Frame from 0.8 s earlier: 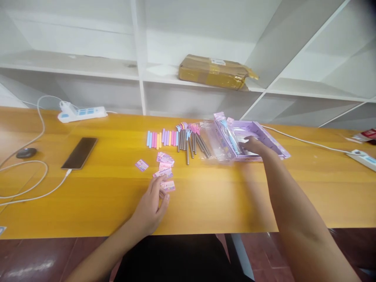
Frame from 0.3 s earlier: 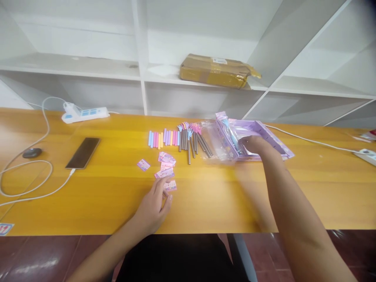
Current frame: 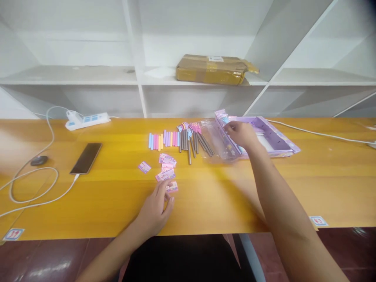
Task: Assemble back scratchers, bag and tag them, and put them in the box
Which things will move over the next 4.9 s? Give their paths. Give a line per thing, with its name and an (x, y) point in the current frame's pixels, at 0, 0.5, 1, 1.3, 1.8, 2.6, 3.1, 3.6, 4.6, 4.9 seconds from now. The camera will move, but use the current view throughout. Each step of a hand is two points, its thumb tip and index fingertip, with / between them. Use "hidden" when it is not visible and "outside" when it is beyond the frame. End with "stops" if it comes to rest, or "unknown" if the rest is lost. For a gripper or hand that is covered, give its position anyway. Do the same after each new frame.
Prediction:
light blue handle grip: (150, 141) (150, 141) (150, 139) (150, 137) (146, 136) (143, 136) (167, 198) (169, 198) (171, 200) (172, 203)
metal back scratcher with blue claw: hidden hidden hidden hidden hidden (200, 136) (211, 196) (209, 194) (211, 199) (213, 201)
left hand: (171, 197)/(173, 181) (150, 146)/(151, 147) (151, 141)/(147, 145) (149, 140)/(146, 140) (148, 141)/(145, 142) (143, 138)/(146, 141) (156, 206)/(161, 202) (159, 201)/(166, 197) (161, 204)/(169, 197) (162, 206)/(170, 201)
right hand: (228, 128)/(225, 130) (195, 137)/(196, 142) (184, 144)/(190, 146) (185, 143)/(190, 147) (187, 143)/(192, 147) (199, 130)/(198, 138) (223, 187)/(220, 195) (233, 188)/(217, 193) (236, 190)/(222, 198) (238, 192)/(223, 199)

